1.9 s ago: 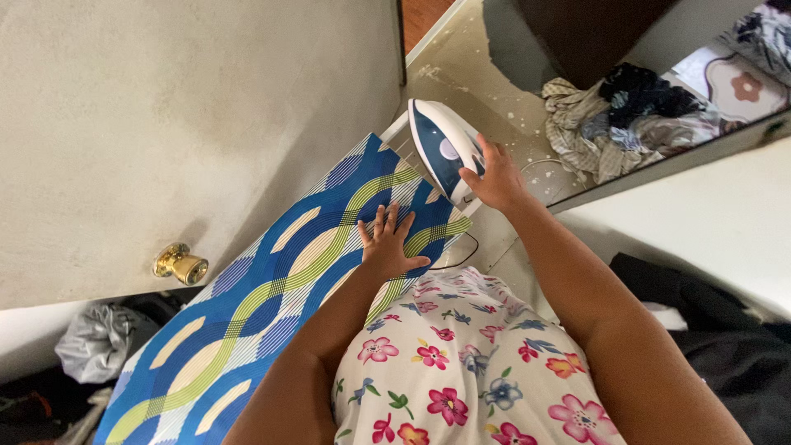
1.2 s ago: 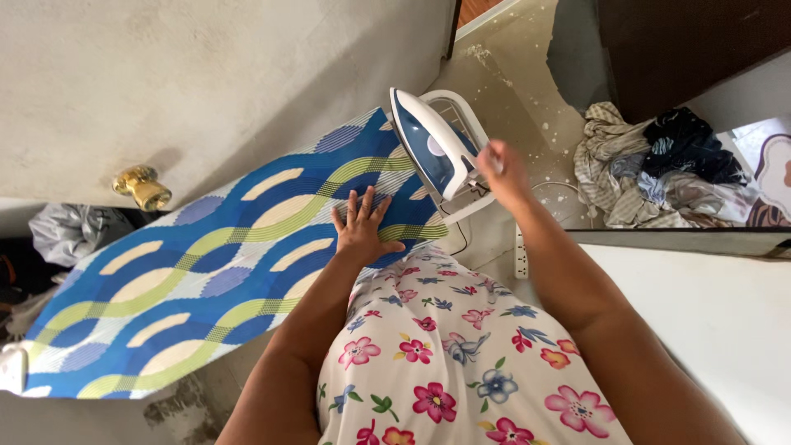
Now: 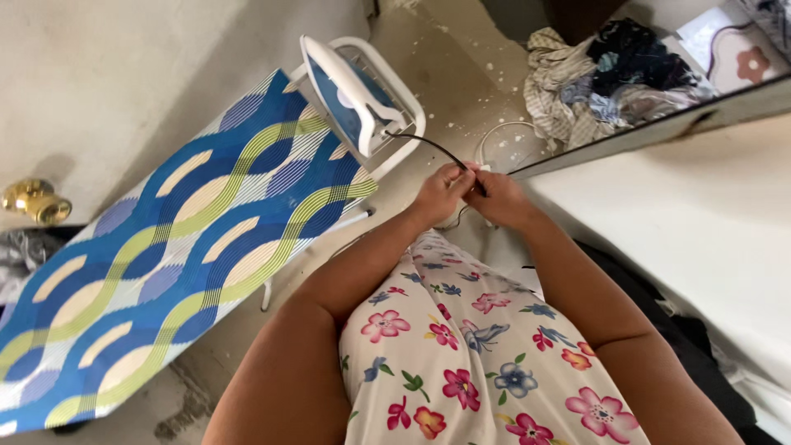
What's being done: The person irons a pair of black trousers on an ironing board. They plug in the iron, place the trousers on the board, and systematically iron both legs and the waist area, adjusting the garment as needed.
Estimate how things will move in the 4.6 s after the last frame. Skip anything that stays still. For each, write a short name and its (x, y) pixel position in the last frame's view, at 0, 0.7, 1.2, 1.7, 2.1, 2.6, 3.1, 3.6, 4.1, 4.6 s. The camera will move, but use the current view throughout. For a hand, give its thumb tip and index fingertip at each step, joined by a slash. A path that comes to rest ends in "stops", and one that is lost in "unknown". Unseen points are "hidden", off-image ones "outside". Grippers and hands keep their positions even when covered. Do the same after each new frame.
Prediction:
black power cord with plug: (452, 158) (503, 186) (571, 180) (435, 186) (442, 129) (738, 183) (641, 184) (539, 192) (509, 192) (482, 205)
left hand: (469, 172)/(473, 166) (451, 197)/(435, 140) (477, 112)/(488, 124) (246, 14)/(266, 21) (19, 44)/(39, 73) (546, 188)/(554, 152) (485, 182)/(483, 173) (516, 260)/(527, 231) (516, 287)/(514, 280) (502, 286)/(500, 281)
right hand: (468, 198)/(478, 197) (488, 145)/(493, 154) (475, 179)/(481, 131) (526, 185)/(528, 181) (640, 209)/(645, 212) (554, 178)/(549, 174) (570, 220)/(572, 213) (547, 227)/(549, 226) (536, 233)/(536, 233) (526, 243)/(526, 243)

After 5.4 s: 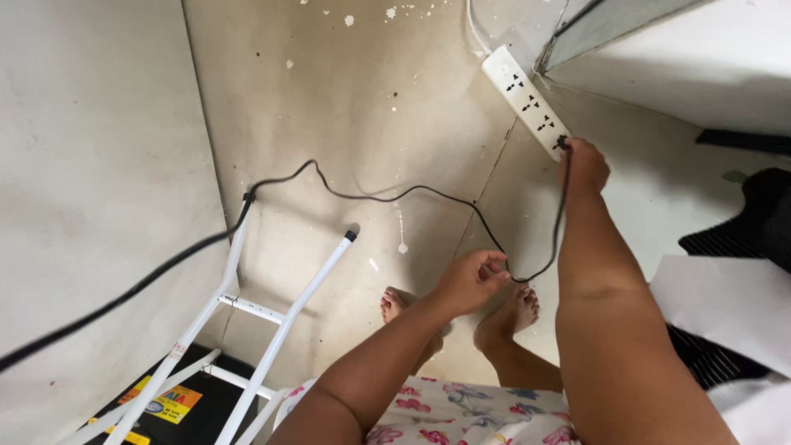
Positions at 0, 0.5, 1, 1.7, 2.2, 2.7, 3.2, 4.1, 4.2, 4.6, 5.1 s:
black power cord with plug: (408, 192) (434, 69) stops
left hand: (505, 279)/(502, 261) (508, 327)/(505, 321) outside outside outside outside outside outside outside outside unknown
right hand: (565, 154)/(568, 144) (476, 209)/(482, 208) (194, 261)/(170, 223) unknown

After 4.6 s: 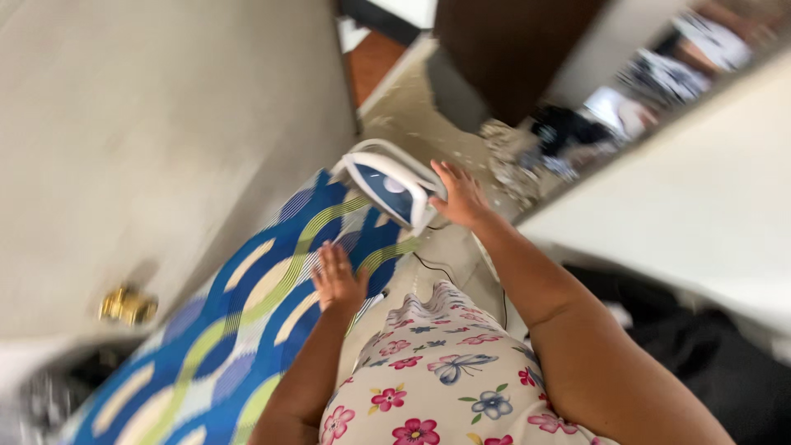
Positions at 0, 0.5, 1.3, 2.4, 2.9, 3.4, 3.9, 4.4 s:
black trousers: (643, 315) (643, 315) (610, 292) (524, 260) (417, 220) (335, 232) (395, 231) (405, 270)
left hand: (367, 265)/(338, 241) (538, 272)/(544, 222) (662, 324)/(666, 272) (547, 256)/(551, 240) (423, 243)/(418, 213) (276, 267)/(271, 241) (311, 373)/(300, 349) (332, 328)/(312, 315)
right hand: (434, 203)/(437, 162) (557, 273)/(590, 238) (720, 325)/(751, 314) (591, 261)/(584, 261) (480, 250)/(479, 224) (406, 233)/(385, 235) (358, 207)/(337, 199) (348, 332)/(320, 306)

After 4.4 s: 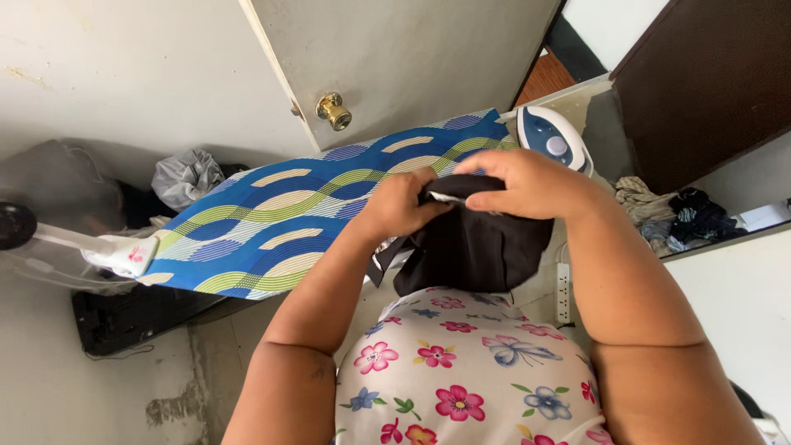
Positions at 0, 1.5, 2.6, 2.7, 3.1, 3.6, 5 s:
black trousers: (476, 237) (388, 200) (399, 188) (399, 185) (377, 187) (372, 187) (360, 181)
left hand: (445, 207)/(435, 188) (309, 188)/(274, 163) (337, 200)/(318, 186) (335, 199)/(318, 185) (297, 183)/(291, 180) (291, 182)/(285, 180) (270, 244)/(283, 243)
right hand: (473, 210)/(460, 179) (453, 126)/(453, 87) (450, 152)/(467, 128) (439, 154)/(451, 129) (456, 142)/(471, 132) (461, 126)/(470, 128) (411, 155)/(419, 128)

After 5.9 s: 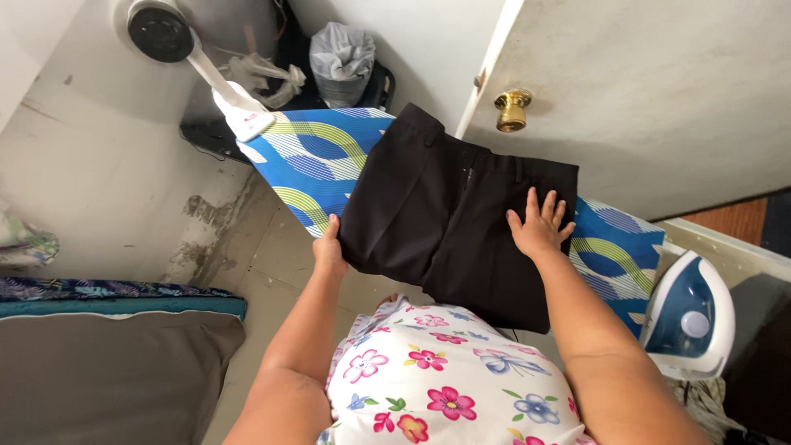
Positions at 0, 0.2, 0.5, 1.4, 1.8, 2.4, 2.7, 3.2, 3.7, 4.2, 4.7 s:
black trousers: (457, 220) (456, 220) (453, 218) (443, 239) (455, 244) (443, 248) (437, 250) (474, 259) (482, 242) (493, 236) (497, 232)
left hand: (334, 215)/(342, 218) (333, 214)/(337, 218) (362, 211)/(335, 185) (467, 211)/(455, 166) (447, 196)/(436, 184) (397, 191)/(383, 184) (379, 190)/(361, 187) (350, 202)/(332, 199) (333, 195)/(317, 200) (390, 203)/(377, 183) (444, 210)/(424, 178)
right hand: (509, 214)/(533, 190) (509, 219)/(532, 192) (534, 243)/(568, 220) (507, 285)/(531, 260) (552, 307)/(563, 305) (553, 297)/(564, 291) (560, 331)/(571, 318) (642, 294)/(638, 276) (610, 284)/(626, 262) (603, 289)/(617, 267) (576, 285)/(591, 259)

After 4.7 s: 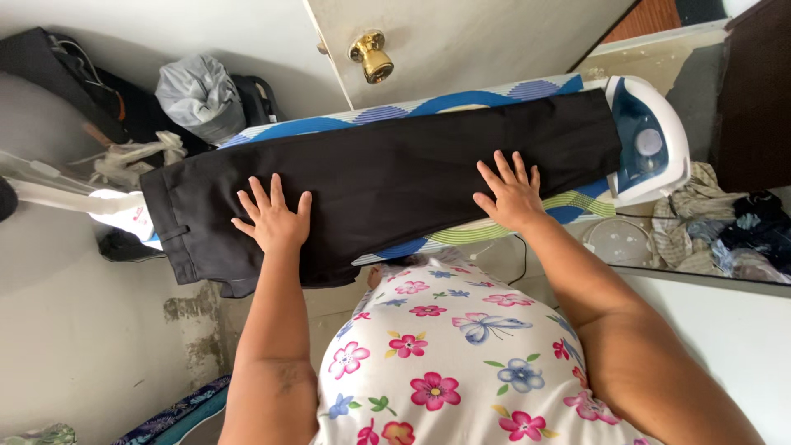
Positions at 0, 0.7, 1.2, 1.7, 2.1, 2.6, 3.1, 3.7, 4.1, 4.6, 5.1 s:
blue and white steam iron: (646, 141) (646, 141) (646, 141) (646, 141) (646, 141) (663, 154) (600, 196) (577, 179) (580, 182) (598, 188) (598, 188)
black trousers: (377, 188) (374, 185) (381, 184) (364, 265) stops
left hand: (310, 196)/(276, 176) (306, 198)/(270, 178) (303, 197)/(267, 178) (302, 197)/(266, 178) (303, 198)/(267, 179) (315, 213)/(307, 188) (378, 212)/(348, 190) (396, 214)/(370, 188) (402, 213)/(374, 185) (400, 209)/(371, 182) (403, 212)/(369, 181)
right hand: (477, 197)/(481, 164) (561, 131)/(601, 108) (598, 119)/(619, 108) (528, 130)/(536, 103) (541, 127)/(553, 105) (667, 154)/(697, 111) (608, 185)/(619, 144) (583, 169)/(590, 127) (583, 173)/(590, 132) (613, 284)/(618, 240) (595, 166)/(616, 123)

